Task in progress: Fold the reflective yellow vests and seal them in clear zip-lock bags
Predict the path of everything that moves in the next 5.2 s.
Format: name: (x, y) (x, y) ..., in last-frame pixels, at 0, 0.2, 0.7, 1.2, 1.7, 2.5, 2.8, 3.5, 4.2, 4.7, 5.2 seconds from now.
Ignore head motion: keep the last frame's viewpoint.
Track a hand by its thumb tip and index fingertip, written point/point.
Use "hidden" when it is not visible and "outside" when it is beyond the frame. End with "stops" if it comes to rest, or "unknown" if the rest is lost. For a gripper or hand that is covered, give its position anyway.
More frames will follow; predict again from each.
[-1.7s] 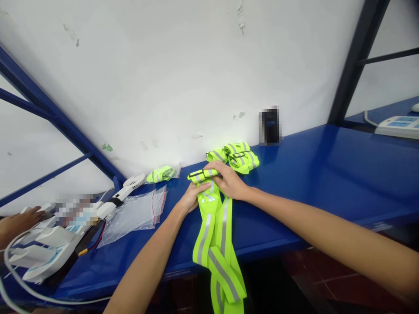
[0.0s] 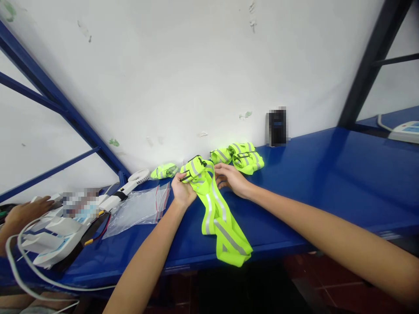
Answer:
reflective yellow strap vest: (211, 201) (212, 203) (212, 200) (214, 200) (217, 209) (215, 210) (214, 211) (213, 190) (211, 190) (209, 192) (209, 197)
left hand: (187, 174)/(195, 165) (189, 174)/(199, 166) (187, 173)/(196, 164) (193, 174)/(203, 165) (202, 174)/(208, 168) (204, 176)/(209, 166) (201, 177)/(207, 161) (213, 174)/(218, 175) (220, 184)/(219, 175) (218, 186)/(219, 177) (216, 184)/(215, 176)
right hand: (214, 171)/(213, 172) (212, 173)/(212, 173) (214, 170)/(212, 171) (209, 179)/(210, 174) (214, 178)/(216, 165) (213, 174)/(208, 165) (211, 177)/(207, 166) (221, 163)/(216, 159) (218, 173)/(218, 160) (219, 178)/(209, 160) (223, 182)/(203, 174)

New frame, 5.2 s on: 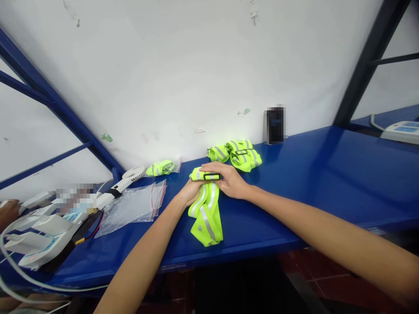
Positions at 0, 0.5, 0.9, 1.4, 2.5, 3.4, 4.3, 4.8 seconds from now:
reflective yellow strap vest: (206, 194) (210, 190) (211, 176) (209, 173) (213, 168) (214, 174) stops
left hand: (213, 181)/(212, 174) (205, 169)/(213, 169) (210, 177)/(212, 168) (209, 178)/(209, 167) (194, 167)/(202, 160) (206, 171)/(208, 167) stops
right hand: (220, 179)/(199, 171) (219, 181)/(202, 170) (214, 177)/(212, 152) (217, 171)/(209, 155) (213, 169)/(210, 159) (211, 179)/(205, 171) (216, 170)/(213, 164) (220, 167)/(217, 152)

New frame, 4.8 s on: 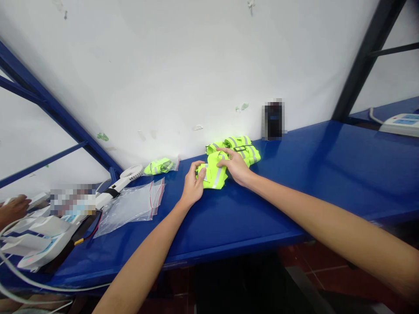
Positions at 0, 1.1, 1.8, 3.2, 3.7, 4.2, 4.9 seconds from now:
reflective yellow strap vest: (213, 171) (214, 175) (209, 175) (209, 174) (215, 162) (213, 167) (210, 174)
clear zip-lock bag: (131, 205) (131, 205) (131, 205) (144, 193) (190, 184) (181, 177) (181, 179)
left hand: (205, 168)/(206, 164) (218, 181)/(208, 159) (211, 176)/(200, 160) (161, 176)/(162, 183) (207, 181)/(207, 187) (195, 167)/(197, 174) (199, 165)/(202, 169)
right hand: (218, 164)/(215, 149) (216, 158)/(215, 158) (209, 187)/(204, 162) (208, 180)/(206, 169) (211, 170)/(213, 157) (210, 173)/(212, 161) (214, 178)/(205, 169)

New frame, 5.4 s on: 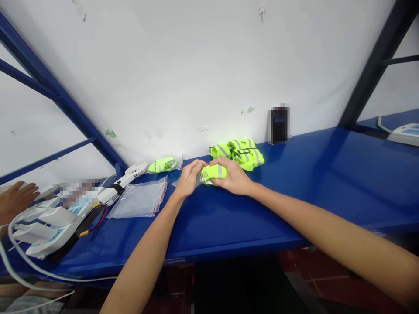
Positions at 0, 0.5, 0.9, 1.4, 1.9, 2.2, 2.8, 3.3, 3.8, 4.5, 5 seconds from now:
reflective yellow strap vest: (213, 174) (222, 159) (221, 160) (222, 160) (214, 171) (215, 171) (211, 174) (210, 177) (205, 172) (204, 175) (192, 176)
clear zip-lock bag: (191, 179) (198, 165) (200, 164) (201, 164) (198, 175) (196, 175) (196, 175) (196, 176) (196, 175) (193, 178) (193, 179)
left hand: (201, 163)/(208, 168) (211, 172)/(206, 180) (208, 172)/(211, 177) (216, 175)/(217, 179) (214, 184)/(210, 163) (215, 183)/(212, 162) (214, 180)/(211, 163) (214, 182)/(213, 166) (213, 178)/(211, 165) (213, 178)/(212, 166) (211, 181)/(218, 170)
right hand: (213, 180)/(210, 168) (218, 164)/(223, 152) (218, 165)/(222, 153) (218, 165)/(221, 154) (214, 179)/(213, 164) (213, 178)/(215, 164) (215, 179)/(207, 170) (214, 178)/(206, 174) (221, 169)/(216, 168) (215, 180)/(208, 173) (215, 186)/(210, 186)

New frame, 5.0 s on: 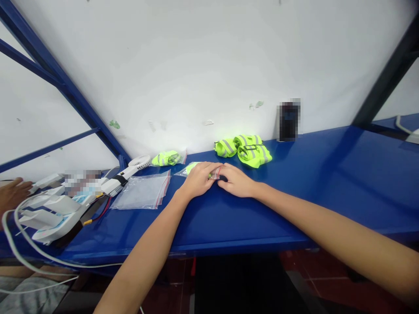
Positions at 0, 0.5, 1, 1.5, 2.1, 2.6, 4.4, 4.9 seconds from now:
reflective yellow strap vest: (196, 170) (202, 184) (209, 200) (208, 198) (211, 205) (211, 204) (195, 196) (186, 155)
clear zip-lock bag: (198, 173) (204, 185) (210, 199) (209, 198) (212, 203) (213, 202) (196, 191) (188, 155)
left hand: (215, 175)/(224, 165) (192, 153)/(197, 143) (208, 164)/(208, 177) (216, 176)/(206, 180) (220, 170)/(215, 180) (220, 172)/(218, 176) (212, 166)/(215, 172) (208, 168)/(210, 172)

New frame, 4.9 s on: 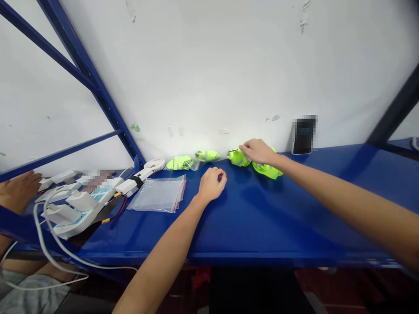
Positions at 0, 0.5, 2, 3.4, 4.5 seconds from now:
reflective yellow strap vest: (239, 158) (239, 158) (242, 203) (241, 224) (246, 221)
left hand: (226, 176)/(227, 180) (222, 178)/(223, 172) (236, 182)/(236, 166) (223, 166)/(226, 158) (238, 177)/(238, 170)
right hand: (241, 147)/(247, 157) (248, 144)/(242, 142) (246, 186)/(237, 175) (244, 170)/(243, 164) (245, 170)/(241, 168)

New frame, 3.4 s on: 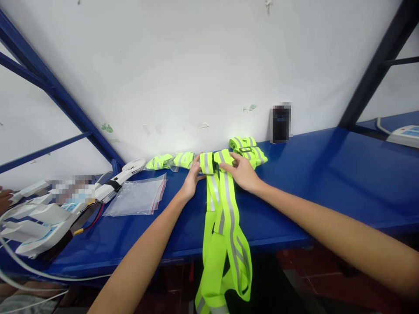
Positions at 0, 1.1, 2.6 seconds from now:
left hand: (198, 162)/(204, 154) (214, 172)/(216, 165) (218, 168)/(218, 163)
right hand: (220, 164)/(220, 158) (220, 164)/(218, 162) (224, 169)/(226, 143)

